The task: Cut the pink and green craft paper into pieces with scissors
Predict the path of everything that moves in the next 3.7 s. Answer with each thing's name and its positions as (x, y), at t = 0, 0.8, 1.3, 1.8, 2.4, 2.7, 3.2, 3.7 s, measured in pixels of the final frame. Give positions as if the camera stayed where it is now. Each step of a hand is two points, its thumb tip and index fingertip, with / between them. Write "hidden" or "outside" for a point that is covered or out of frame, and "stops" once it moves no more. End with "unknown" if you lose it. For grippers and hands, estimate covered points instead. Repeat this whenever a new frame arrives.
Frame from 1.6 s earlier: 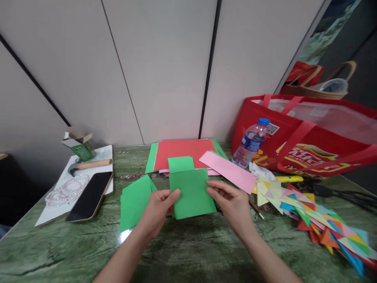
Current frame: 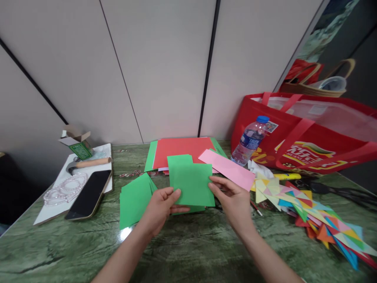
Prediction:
green paper square: (194, 185) (184, 181) (184, 182) (184, 181) (183, 181) (188, 203) (187, 224) (142, 206)
left hand: (185, 192)/(187, 197) (177, 186)/(180, 183) (177, 188)/(180, 184) (178, 188)/(181, 184) (174, 184)/(177, 186) (179, 197)/(167, 213) (189, 216)/(185, 230) (137, 188)/(130, 201)
right hand: (210, 184)/(210, 179) (203, 193)/(201, 183) (202, 194)/(200, 183) (202, 195)/(200, 183) (199, 196)/(198, 185) (210, 189)/(208, 181) (196, 208)/(191, 211) (200, 196)/(196, 191)

